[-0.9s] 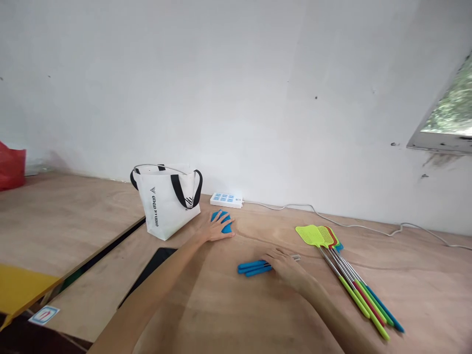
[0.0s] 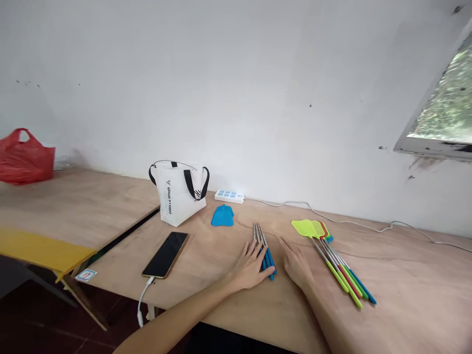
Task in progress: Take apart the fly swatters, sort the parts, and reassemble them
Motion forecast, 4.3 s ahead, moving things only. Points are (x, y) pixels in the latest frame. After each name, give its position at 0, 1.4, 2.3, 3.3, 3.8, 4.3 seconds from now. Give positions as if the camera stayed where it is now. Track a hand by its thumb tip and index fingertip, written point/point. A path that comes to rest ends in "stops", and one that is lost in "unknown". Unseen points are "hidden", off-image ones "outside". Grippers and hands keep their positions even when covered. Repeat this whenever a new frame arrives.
yellow and red swatter heads: (309, 228) (299, 216) (258, 293) (238, 325) (208, 294) (184, 270)
yellow and red swatter handles: (340, 271) (330, 261) (297, 289) (313, 323) (364, 301) (404, 283)
left hand: (275, 270)/(269, 247) (267, 242)/(267, 230) (253, 305)/(270, 255) (223, 321)/(253, 299) unknown
right hand: (291, 259)/(276, 236) (317, 250)/(314, 242) (284, 281)/(273, 284) (277, 328)/(281, 345) unknown

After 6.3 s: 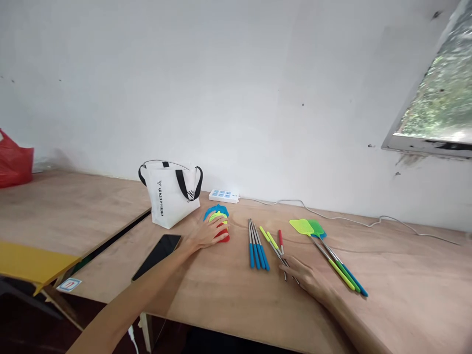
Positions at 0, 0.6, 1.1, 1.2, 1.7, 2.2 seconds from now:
yellow and red swatter handles: (280, 254) (293, 226) (273, 249) (270, 248) (268, 248) (265, 244)
yellow, green and blue swatter heads: (308, 228) (308, 228) (308, 228) (308, 228) (308, 228) (296, 235)
yellow, green and blue swatter handles: (340, 266) (340, 266) (340, 266) (340, 266) (340, 266) (330, 274)
left hand: (227, 235)/(231, 228) (248, 239)/(252, 235) (269, 256)/(266, 238) (271, 260)/(267, 239) (283, 283)/(284, 254) (280, 271)/(284, 263)
right hand: (292, 270)/(277, 269) (292, 206)/(286, 207) (258, 221)/(261, 218) (257, 222)/(260, 219) (306, 228)/(313, 224) (304, 237)/(305, 233)

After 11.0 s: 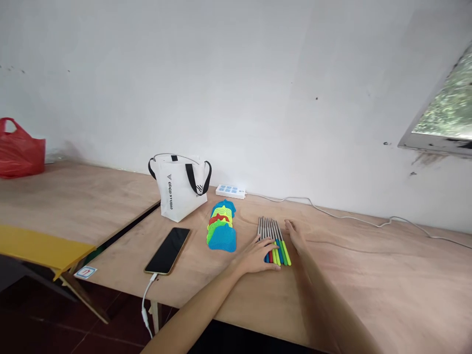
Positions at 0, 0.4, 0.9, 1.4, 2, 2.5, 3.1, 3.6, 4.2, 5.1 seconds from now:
left hand: (282, 272)/(281, 249) (282, 272)/(277, 242) (282, 273)/(278, 244) (281, 271)/(278, 247) (281, 270)/(278, 246) (282, 273)/(279, 245) (278, 273)/(276, 243) (279, 273)/(275, 243) (270, 271)/(267, 236) (240, 233)/(231, 219)
right hand: (287, 221)/(283, 222) (277, 244)/(272, 239) (277, 246)/(275, 246) (278, 244)/(275, 245) (280, 243)/(275, 241) (279, 244)/(277, 245) (274, 249)/(275, 245) (273, 249)/(272, 244) (272, 250)/(270, 242) (269, 254)/(266, 242)

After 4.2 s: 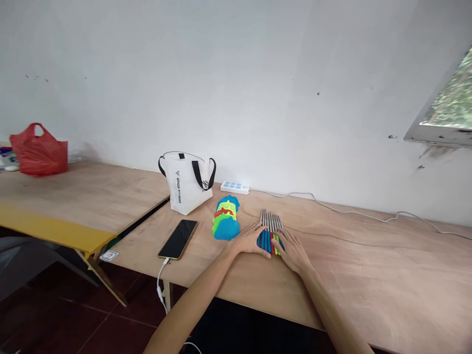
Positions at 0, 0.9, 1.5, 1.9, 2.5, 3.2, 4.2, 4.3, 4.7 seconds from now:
left hand: (271, 259)/(269, 228) (244, 226)/(234, 213) (236, 221)/(224, 210) (236, 221)/(225, 212) (235, 220)/(225, 212) (235, 219)/(225, 212) (236, 219)/(225, 209) stops
right hand: (273, 241)/(272, 234) (271, 244)/(268, 234) (271, 244)/(268, 234) (271, 243)/(268, 234) (271, 244)/(268, 234) (240, 225)/(238, 216) (238, 213)/(237, 206) (235, 212)/(237, 205) (233, 216)/(235, 209)

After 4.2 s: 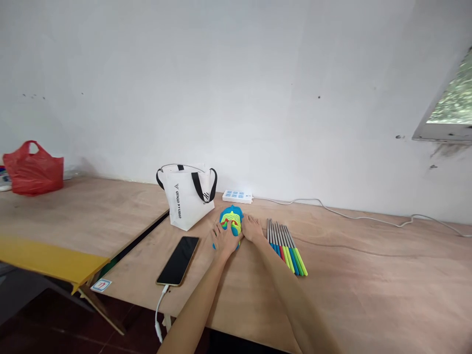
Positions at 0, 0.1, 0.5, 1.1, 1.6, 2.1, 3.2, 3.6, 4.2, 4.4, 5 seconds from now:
left hand: (241, 231)/(229, 221) (241, 231)/(228, 221) (240, 230)/(229, 220) (240, 227)/(229, 219) (239, 228)/(228, 218) (239, 228)/(228, 219) (239, 229)/(225, 217) (240, 230)/(227, 218) (264, 238)/(264, 228) (280, 249)/(279, 237) (276, 249)/(281, 241)
right hand: (243, 225)/(241, 217) (240, 224)/(241, 216) (238, 228)/(239, 220) (238, 231)/(238, 222) (239, 230)/(239, 222) (238, 229)/(239, 221) (245, 229)/(240, 213) (273, 224)/(268, 210) (295, 233)/(288, 228) (284, 238)/(280, 233) (275, 245)/(270, 237)

